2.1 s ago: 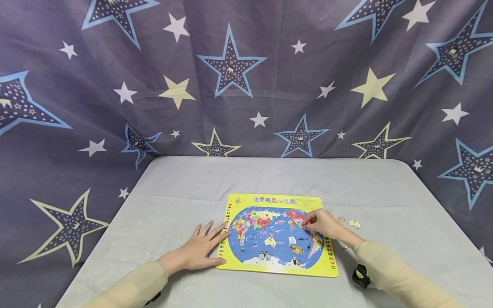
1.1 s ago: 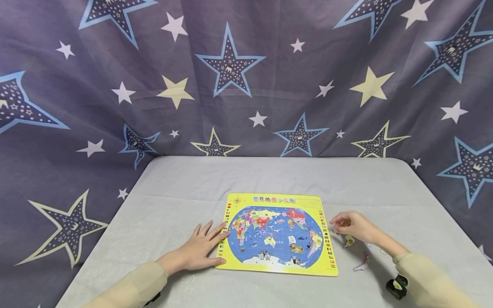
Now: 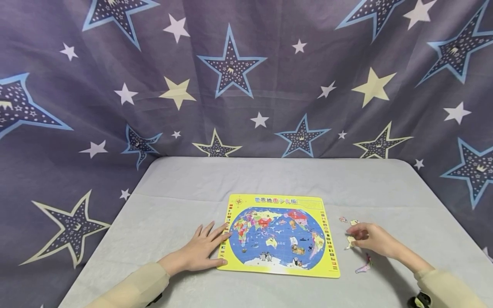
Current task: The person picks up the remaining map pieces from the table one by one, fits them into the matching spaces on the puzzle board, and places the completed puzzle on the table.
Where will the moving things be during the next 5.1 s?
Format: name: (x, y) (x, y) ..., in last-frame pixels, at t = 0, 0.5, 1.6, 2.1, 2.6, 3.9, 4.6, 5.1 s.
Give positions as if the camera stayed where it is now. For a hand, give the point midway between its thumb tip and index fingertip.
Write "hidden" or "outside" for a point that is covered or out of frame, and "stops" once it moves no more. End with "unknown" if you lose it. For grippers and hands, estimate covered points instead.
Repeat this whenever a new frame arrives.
pale yellow map puzzle piece: (350, 242) (351, 242) (351, 242) (353, 242) (353, 241) (325, 234) (319, 236) (318, 237)
right hand: (342, 238) (342, 240) (343, 241) (344, 241) (345, 234) (319, 230) (314, 234) (312, 237)

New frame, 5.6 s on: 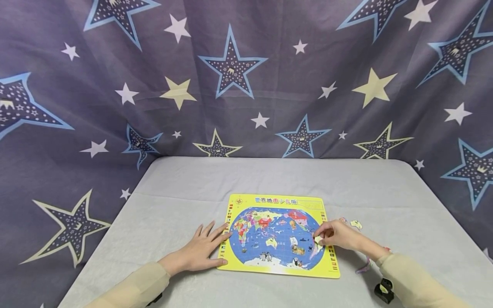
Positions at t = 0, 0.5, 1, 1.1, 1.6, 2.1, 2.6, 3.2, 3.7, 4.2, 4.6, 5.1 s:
right hand: (310, 239) (310, 241) (310, 240) (310, 240) (310, 240) (310, 240) (310, 244) (312, 248) (314, 243) (319, 232) (325, 226) (331, 222)

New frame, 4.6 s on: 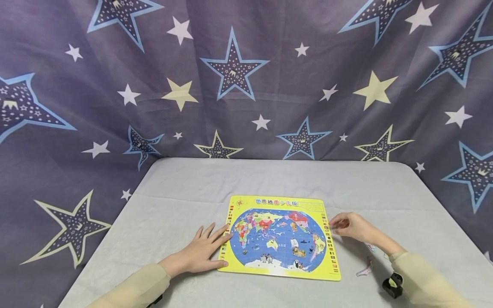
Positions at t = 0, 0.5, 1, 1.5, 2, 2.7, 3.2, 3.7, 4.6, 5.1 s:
small pink map puzzle piece: (344, 222) (344, 222) (344, 222) (344, 222) (344, 222) (344, 222) (344, 223) (341, 222) (327, 225) (321, 229)
right hand: (326, 228) (332, 224) (336, 222) (337, 221) (337, 221) (336, 222) (338, 223) (333, 221) (323, 223) (316, 226)

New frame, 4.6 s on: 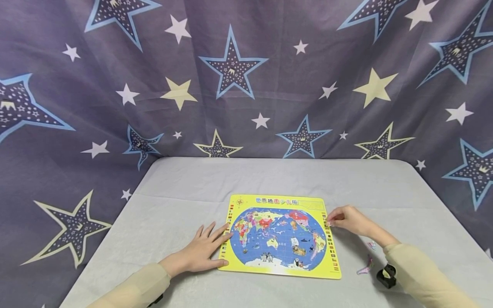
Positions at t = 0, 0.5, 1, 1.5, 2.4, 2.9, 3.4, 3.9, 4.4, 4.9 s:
small pink map puzzle piece: (327, 223) (321, 227) (317, 230) (315, 232) stops
right hand: (323, 222) (316, 225) (312, 227) (310, 231) stops

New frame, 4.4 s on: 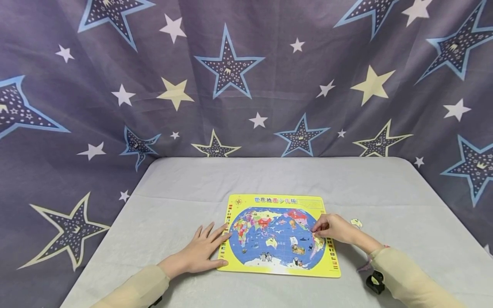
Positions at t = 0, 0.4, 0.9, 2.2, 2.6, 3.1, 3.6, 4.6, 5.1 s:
right hand: (308, 233) (308, 232) (317, 226) (350, 232) (356, 242) (359, 255) (359, 262) (362, 266) (362, 266)

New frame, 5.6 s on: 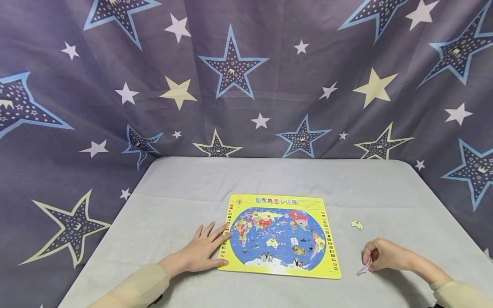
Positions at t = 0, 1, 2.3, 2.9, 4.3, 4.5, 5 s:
long curved purple map puzzle piece: (367, 267) (360, 258) (327, 246) (317, 245) (317, 247) stops
right hand: (361, 266) (349, 245) (319, 236) (313, 235) (308, 236) (308, 236) (308, 242)

